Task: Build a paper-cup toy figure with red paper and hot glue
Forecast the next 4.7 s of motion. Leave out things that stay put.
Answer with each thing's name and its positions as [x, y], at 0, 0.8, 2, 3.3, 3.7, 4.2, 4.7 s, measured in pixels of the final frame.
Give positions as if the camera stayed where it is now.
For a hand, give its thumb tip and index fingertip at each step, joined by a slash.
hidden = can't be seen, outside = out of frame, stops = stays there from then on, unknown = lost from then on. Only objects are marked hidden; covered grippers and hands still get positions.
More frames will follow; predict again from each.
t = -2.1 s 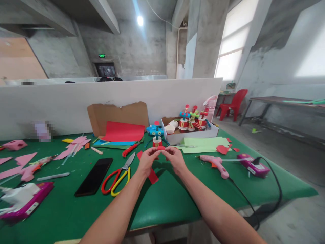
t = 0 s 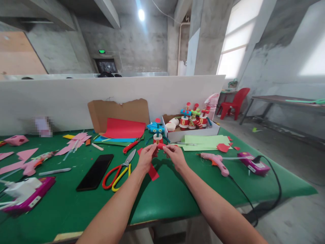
left hand: [159, 143]/[159, 147] [161, 146]/[158, 149] [160, 144]/[159, 149] [163, 148]/[161, 147] [165, 150]/[163, 151] [162, 147]/[160, 148] [160, 146]/[158, 149]
right hand: [162, 147]/[162, 150] [163, 146]/[162, 151] [163, 147]/[163, 152] [165, 144]/[165, 149] [162, 146]/[165, 151] [169, 140]/[169, 148] [160, 149]/[162, 141]

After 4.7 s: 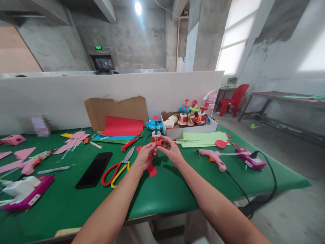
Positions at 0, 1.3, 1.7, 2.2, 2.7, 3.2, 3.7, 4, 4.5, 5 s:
small red paper roll: [158, 143] [160, 144] [158, 146] [170, 138] [168, 151] [170, 153] [172, 155] stops
red and white paper-cup figure with blue head: [156, 136] [156, 136] [156, 136] [156, 136] [159, 138] [157, 130] [134, 111] [131, 117] [140, 129] [112, 115]
left hand: [158, 143]/[157, 146] [158, 144]/[157, 138] [160, 145]/[158, 145] [154, 145]/[152, 141] [157, 141]/[153, 132] [156, 130]/[151, 127] [128, 104]/[131, 102] [122, 107]/[122, 104] [135, 121]/[133, 120] [108, 105]/[110, 107]
right hand: [159, 146]/[161, 138] [161, 144]/[161, 142] [159, 145]/[159, 141] [166, 139]/[166, 137] [166, 155]/[165, 150] [166, 153]/[171, 150] [197, 146]/[193, 148] [202, 147]/[195, 153] [154, 126]/[145, 140] outside

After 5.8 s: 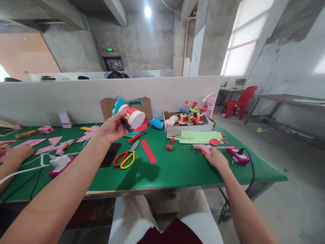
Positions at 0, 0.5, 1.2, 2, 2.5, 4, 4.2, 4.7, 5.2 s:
red and white paper-cup figure with blue head: [132, 117] [139, 114] [141, 122] [141, 123] [141, 123] [141, 125] stops
pink hot glue gun: [205, 148] [185, 136] [171, 145] [168, 145] [168, 146] [169, 144] [169, 146] [168, 149] [168, 149]
left hand: [128, 112]/[130, 112] [135, 109]/[138, 110] [136, 116]/[140, 116] [136, 117]/[141, 116] [136, 116]/[141, 116] [135, 118]/[140, 117] [135, 118]/[141, 117] [137, 119]/[141, 119] [137, 119]/[141, 118]
right hand: [208, 155]/[209, 155] [185, 136]/[180, 141] [163, 149]/[162, 149] [161, 149]/[161, 152] [161, 149]/[162, 152] [162, 147]/[162, 149] [162, 149]/[163, 152] [160, 151]/[161, 154] [160, 151]/[162, 156]

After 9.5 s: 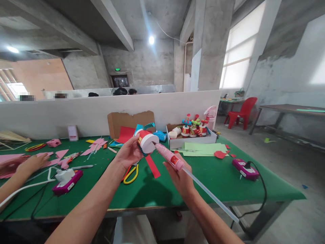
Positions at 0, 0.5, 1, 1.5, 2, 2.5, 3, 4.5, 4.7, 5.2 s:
small red paper roll: hidden hidden hidden hidden hidden [172, 160] [172, 160] [160, 149] [159, 149] [164, 147]
pink hot glue gun: [172, 159] [171, 160] [169, 163] [169, 163] [177, 159] [211, 159] [209, 165] [206, 163] stops
left hand: [141, 135]/[145, 133] [141, 135]/[144, 133] [141, 135]/[145, 133] [141, 135]/[144, 132] [141, 135]/[144, 133] [142, 136]/[145, 136] [147, 139]/[148, 138] [146, 142]/[148, 141] stops
right hand: [165, 162]/[167, 165] [164, 163]/[166, 168] [163, 165]/[165, 170] [163, 165]/[166, 170] [169, 163]/[172, 169] [204, 161]/[212, 171] [206, 165]/[215, 175] [159, 151]/[162, 147] [158, 151]/[162, 148] [162, 148]/[164, 146]

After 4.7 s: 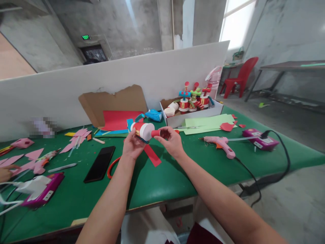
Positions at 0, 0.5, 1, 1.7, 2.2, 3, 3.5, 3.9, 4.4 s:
small red paper roll: [156, 134] [163, 130] [158, 132] [156, 134] [155, 134] [157, 134] [159, 135] [159, 139] [159, 140]
red and white paper-cup figure with blue head: [143, 130] [143, 130] [143, 130] [144, 130] [144, 131] [145, 130] [148, 132] stops
left hand: [137, 126]/[140, 124] [136, 126]/[139, 124] [137, 126]/[139, 124] [139, 127]/[141, 124] [139, 127]/[142, 124] [142, 128]/[143, 125] [146, 130]/[145, 127] stops

